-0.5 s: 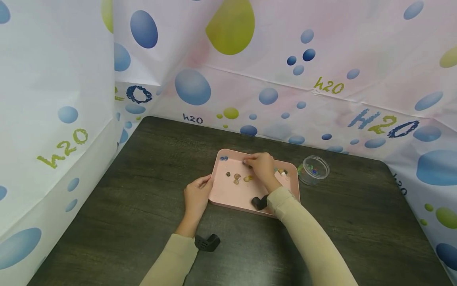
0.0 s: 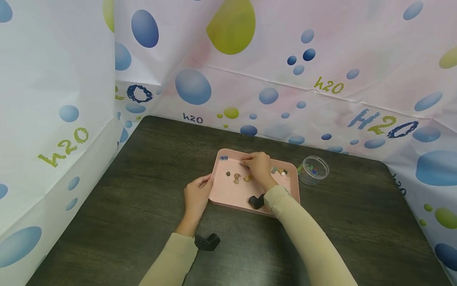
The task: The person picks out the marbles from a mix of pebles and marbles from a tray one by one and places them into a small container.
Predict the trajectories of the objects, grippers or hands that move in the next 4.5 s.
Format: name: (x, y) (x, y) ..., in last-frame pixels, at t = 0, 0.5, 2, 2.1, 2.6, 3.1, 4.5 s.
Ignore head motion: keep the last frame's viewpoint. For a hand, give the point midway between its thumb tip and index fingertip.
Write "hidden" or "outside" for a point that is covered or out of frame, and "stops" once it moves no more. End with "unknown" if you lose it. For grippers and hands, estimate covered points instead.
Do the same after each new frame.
blue marble: (241, 162) (243, 162) (325, 166) (325, 166) hidden hidden hidden
right hand: (240, 161) (241, 162) (327, 163) (326, 163) (326, 162) (295, 141) (226, 156)

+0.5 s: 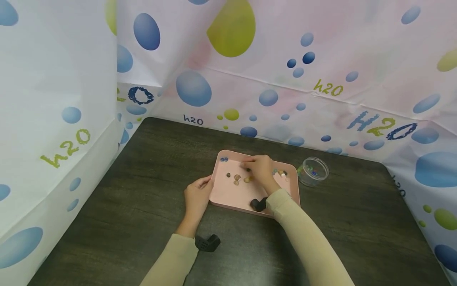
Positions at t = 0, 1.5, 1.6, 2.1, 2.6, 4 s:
blue marble: (243, 163) (325, 167) (324, 168) hidden hidden hidden
right hand: (241, 163) (326, 164) (326, 164) (325, 163) (295, 143) (227, 157)

